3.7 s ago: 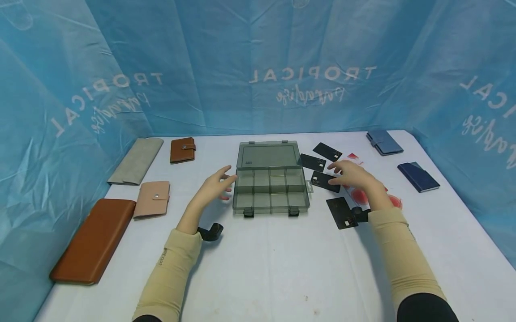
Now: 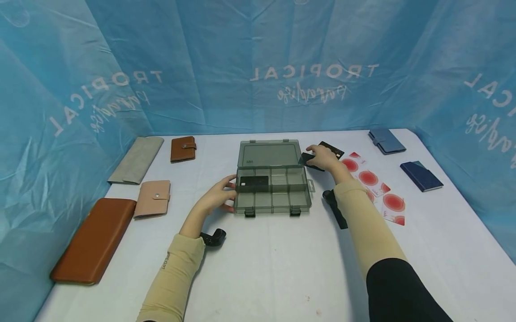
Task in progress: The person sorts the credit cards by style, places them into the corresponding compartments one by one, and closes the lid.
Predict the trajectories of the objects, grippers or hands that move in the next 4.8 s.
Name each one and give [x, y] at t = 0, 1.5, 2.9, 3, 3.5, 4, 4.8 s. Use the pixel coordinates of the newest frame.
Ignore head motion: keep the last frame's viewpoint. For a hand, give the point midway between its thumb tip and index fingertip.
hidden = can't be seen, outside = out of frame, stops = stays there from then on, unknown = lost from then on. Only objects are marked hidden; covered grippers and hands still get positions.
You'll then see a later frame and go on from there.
black credit card: [312, 161] [291, 157] [255, 180] stops
right hand: [301, 156] [296, 149] [259, 173] [259, 173] [263, 170] [310, 173] [339, 207]

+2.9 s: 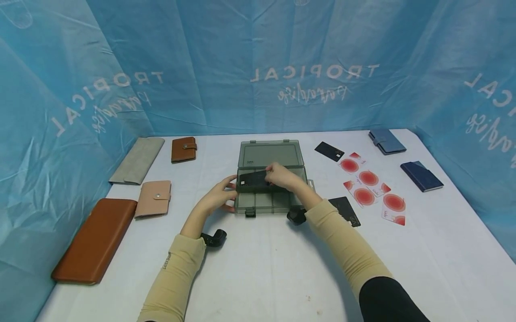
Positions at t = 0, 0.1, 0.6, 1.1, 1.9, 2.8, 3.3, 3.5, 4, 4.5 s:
black credit card: [346, 211] [346, 211] [346, 211] [346, 211] [345, 212] [323, 168] [290, 167] [289, 175] [288, 178] [287, 183]
right hand: [260, 173] [259, 173] [263, 170] [310, 173] [339, 207] [318, 161] [286, 160] [282, 166] [285, 171] [285, 173]

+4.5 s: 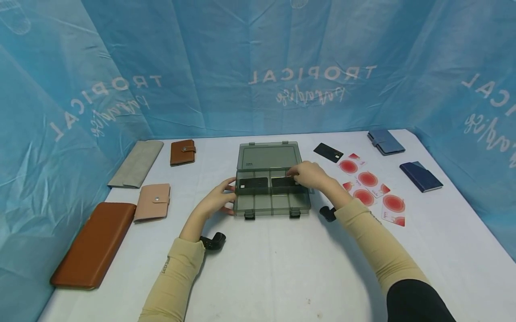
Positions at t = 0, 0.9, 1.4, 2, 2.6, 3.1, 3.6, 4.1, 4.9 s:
black credit card: [328, 153] [324, 152] [325, 151] [326, 161] [317, 147] [292, 170] [287, 178] [287, 183] [288, 183]
right hand: [284, 175] [316, 148] [320, 149] [318, 156] [317, 141] [288, 162] [286, 174] [289, 174] [340, 158]

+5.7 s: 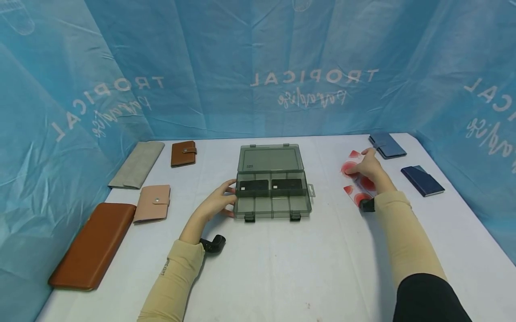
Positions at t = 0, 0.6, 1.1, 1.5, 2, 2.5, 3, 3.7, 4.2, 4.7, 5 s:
red and white credit card: [352, 165] [327, 159] [286, 180] [262, 195] [253, 205] stops
red and white credit card: [368, 183] [368, 183] [368, 183] [368, 183] [368, 183] [368, 183] [368, 183] [374, 186] [372, 183] [340, 172] [326, 177]
right hand: [349, 162] [325, 155] [281, 172] [259, 187] [255, 199] [253, 196] [284, 180] [368, 189] [370, 185] [337, 171] [317, 168]

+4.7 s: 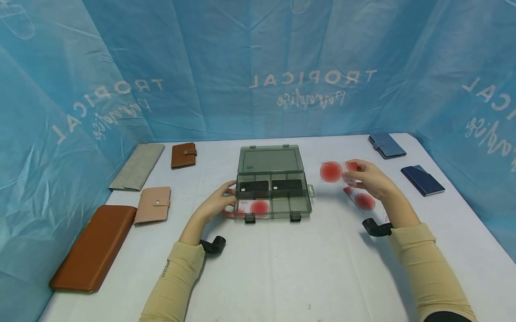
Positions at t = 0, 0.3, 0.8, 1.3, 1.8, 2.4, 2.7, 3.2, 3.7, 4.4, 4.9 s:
red and white credit card: [339, 172] [326, 178] [291, 182] [289, 205] stops
red and white credit card: [361, 199] [361, 199] [361, 199] [361, 199] [361, 199] [361, 199] [361, 199] [360, 198] [347, 179] [279, 192] [257, 205]
right hand: [336, 171] [316, 169] [286, 173] [281, 197] [283, 197] [300, 187] [334, 186] [360, 204] [349, 178] [282, 184] [260, 197]

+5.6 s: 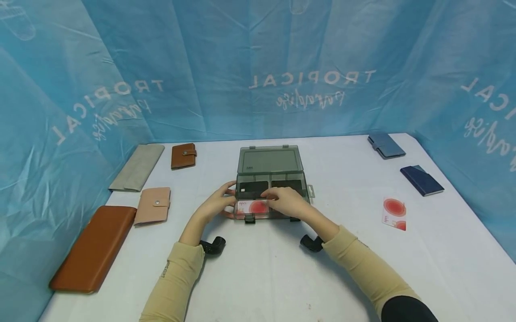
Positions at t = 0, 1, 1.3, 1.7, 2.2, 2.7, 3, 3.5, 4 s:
red and white credit card: [394, 213] [394, 213] [390, 210] [384, 207] [369, 199] [334, 188] [311, 185] [302, 185] [288, 206]
right hand: [259, 198] [362, 193] unknown

